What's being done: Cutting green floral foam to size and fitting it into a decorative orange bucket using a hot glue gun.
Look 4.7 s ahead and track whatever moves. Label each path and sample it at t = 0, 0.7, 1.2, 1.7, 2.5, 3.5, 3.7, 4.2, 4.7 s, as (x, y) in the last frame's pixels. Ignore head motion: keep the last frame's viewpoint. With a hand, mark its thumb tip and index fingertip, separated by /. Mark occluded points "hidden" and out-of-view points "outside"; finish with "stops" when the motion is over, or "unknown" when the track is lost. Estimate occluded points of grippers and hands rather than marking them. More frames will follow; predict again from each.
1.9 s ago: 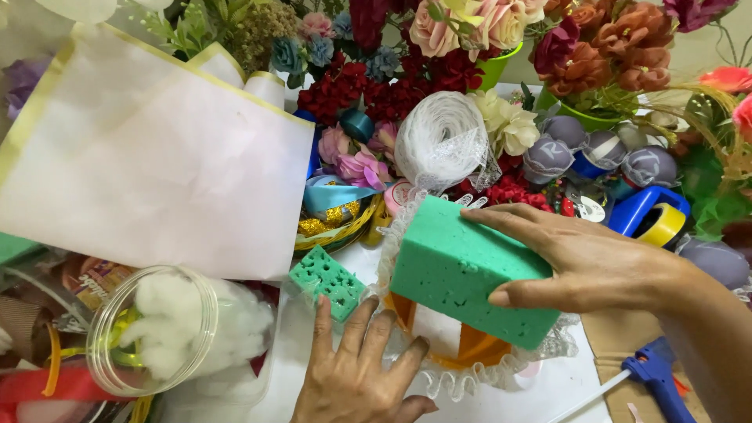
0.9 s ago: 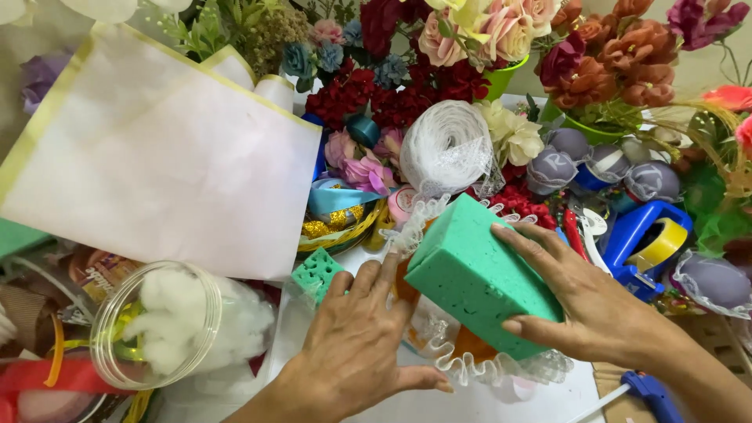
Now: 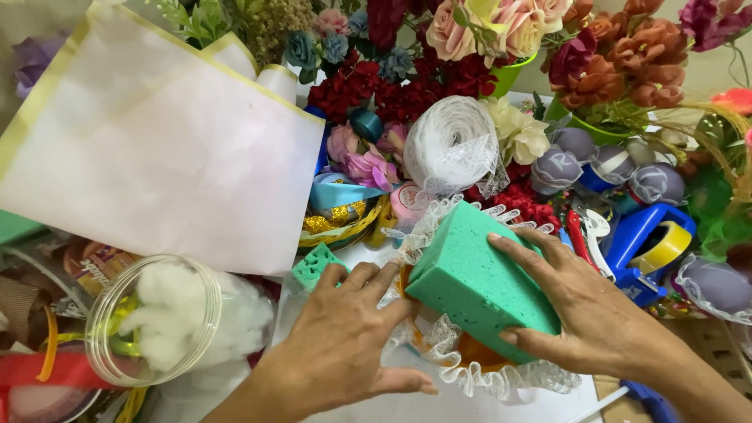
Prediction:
large green floral foam block: (479, 280) (478, 279) (481, 273) (479, 271) (476, 276) (464, 287) (461, 288) (480, 296) (466, 296)
orange bucket with lace trim: (470, 320) (469, 316) (479, 316) (483, 315) (486, 312) (483, 300) stops
left hand: (435, 382)/(416, 305) (392, 250)/(410, 235) (450, 294)/(457, 241) (447, 292)/(447, 252) (498, 421)/(464, 345) (442, 294)/(435, 271) (438, 298)/(429, 278) (441, 293)/(434, 254) (439, 362)/(392, 278)
right hand: (503, 336)/(491, 237) (498, 331)/(488, 233) (488, 337)/(478, 234) (477, 329)/(464, 237) (478, 332)/(465, 242) (458, 340)/(449, 255) (453, 342)/(446, 257) (491, 322)/(479, 235) (473, 336)/(467, 253)

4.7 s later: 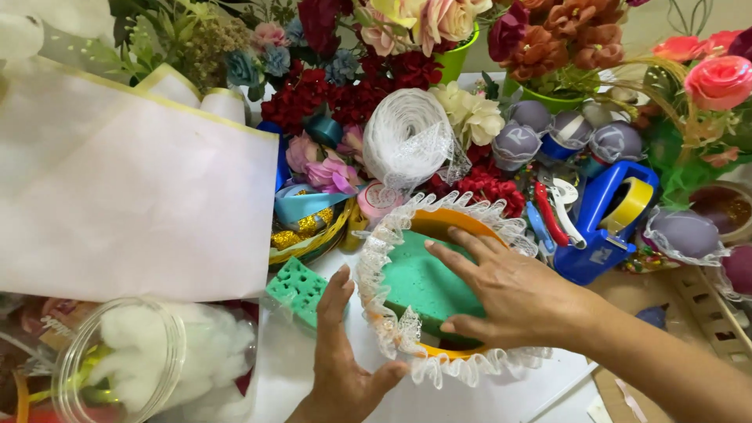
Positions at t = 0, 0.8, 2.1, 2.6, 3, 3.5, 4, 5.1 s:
large green floral foam block: (430, 286) (426, 278) hidden hidden hidden (514, 171) (542, 154) (387, 226)
orange bucket with lace trim: (447, 288) (443, 283) (430, 327) (392, 319) (419, 310) (403, 233) (405, 243) (394, 257)
left hand: (402, 357)/(347, 281) (424, 363)/(366, 263) (387, 368)/(412, 315) (355, 362)/(381, 304) (367, 365)/(376, 267) (339, 249)/(336, 215) (309, 260)/(303, 223) (341, 263)/(325, 222)
right hand: (441, 323)/(426, 243) (433, 326)/(406, 241) unknown

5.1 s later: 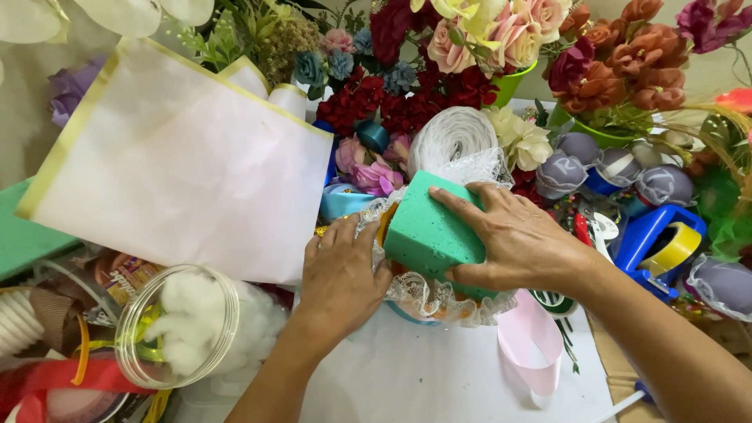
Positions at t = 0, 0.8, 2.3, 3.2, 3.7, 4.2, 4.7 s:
large green floral foam block: (441, 233) (458, 206) (459, 230) (442, 232) (536, 222) (467, 399) (454, 376)
orange bucket with lace trim: (437, 264) (444, 258) (448, 260) (447, 265) (445, 252) (459, 248) (459, 248)
left hand: (387, 262)/(375, 221) (389, 239)/(383, 185) (402, 248)/(402, 177) (385, 251)/(392, 186) (389, 254)/(394, 187) outside/(458, 360) (424, 360)/(419, 332)
right hand: (450, 274)/(432, 188) (476, 225)/(463, 152) (467, 253)/(459, 176) (446, 269)/(439, 188) (579, 270)/(540, 153) outside/(451, 367) outside/(438, 350)

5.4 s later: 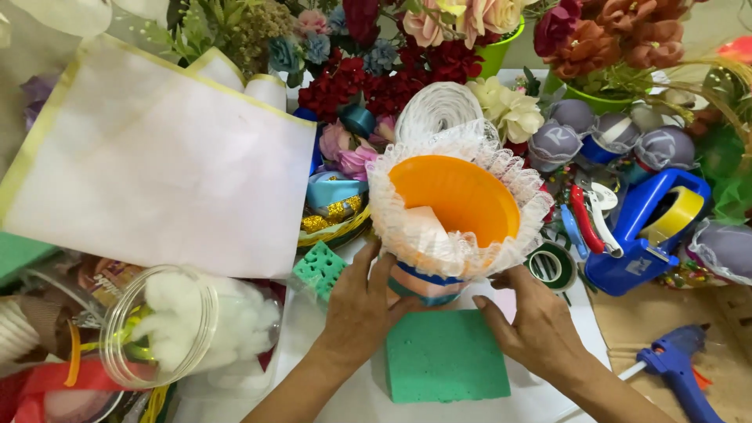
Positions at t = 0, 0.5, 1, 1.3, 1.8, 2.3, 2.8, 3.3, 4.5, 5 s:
large green floral foam block: (447, 356) (447, 356) (447, 356) (439, 355) (430, 284) (432, 282) (428, 283) (428, 283) (442, 274) (446, 280)
orange bucket with lace trim: (452, 217) (411, 161) (339, 93) (341, 93) (346, 98) stops
small green foam piece with holes: (320, 270) (320, 270) (320, 270) (320, 270) (320, 270) (320, 270) (320, 270) (338, 273) (322, 268) (322, 268)
yellow utility knife: outside outside outside outside outside outside outside outside (544, 320) (591, 322)
left hand: (419, 290)/(390, 251) (406, 262)/(327, 194) (351, 141)/(286, 114) (355, 150)/(288, 121) (435, 320)/(415, 227) (436, 341)/(424, 246) (412, 347)/(395, 239) (351, 306)/(350, 234) (442, 326)/(423, 241) (436, 285)/(428, 248)
right hand: (479, 301)/(492, 275) (452, 251)/(474, 212) (396, 184)/(405, 121) (459, 399)/(426, 314) (460, 337)/(434, 268) outside unknown

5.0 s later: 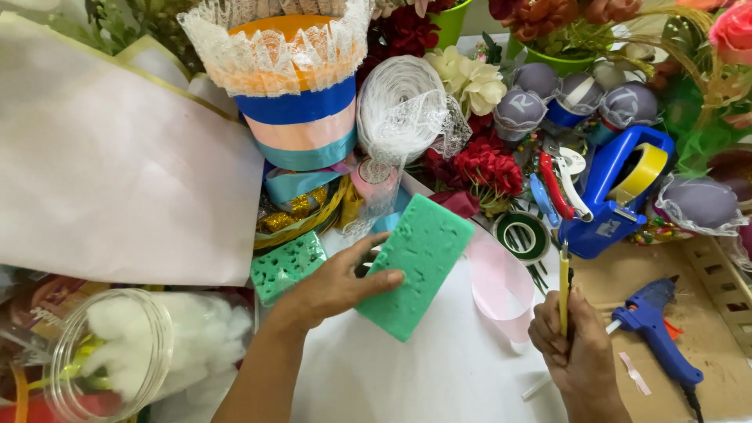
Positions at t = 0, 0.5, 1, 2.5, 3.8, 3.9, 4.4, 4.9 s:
large green floral foam block: (414, 268) (408, 270) (397, 276) (402, 262) stops
yellow utility knife: (564, 291) (523, 272) (468, 247) (423, 314) (416, 312) stops
left hand: (400, 276)/(395, 235) (394, 269)/(388, 246) (401, 271)/(385, 236) (396, 317)/(358, 284) stops
right hand: (569, 289)/(554, 331) (525, 288)/(503, 285) (476, 272)/(461, 270) (458, 342)/(446, 313) (450, 338)/(440, 307) stops

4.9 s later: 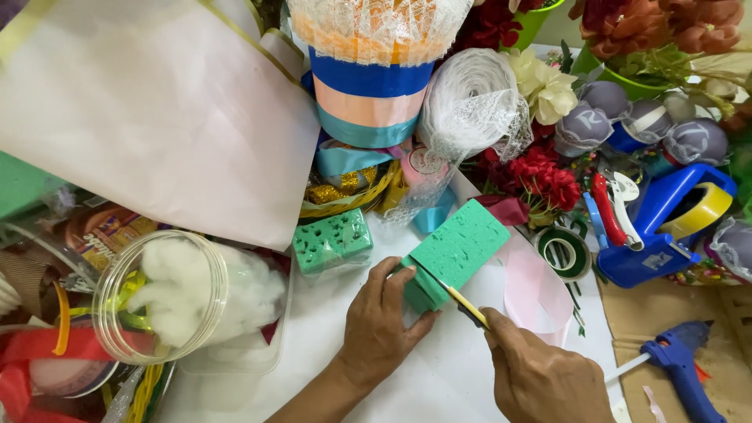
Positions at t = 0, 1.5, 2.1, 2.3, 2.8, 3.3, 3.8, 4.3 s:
yellow utility knife: (465, 305) (480, 324) (476, 327) (474, 325) (470, 327) (468, 325) stops
right hand: (492, 339)/(487, 308) (511, 360)/(502, 321) (500, 355)/(493, 328) (496, 355)/(491, 331) (481, 355)/(495, 354) (477, 351)/(489, 351) (475, 349)/(487, 349) (469, 347)/(484, 349)

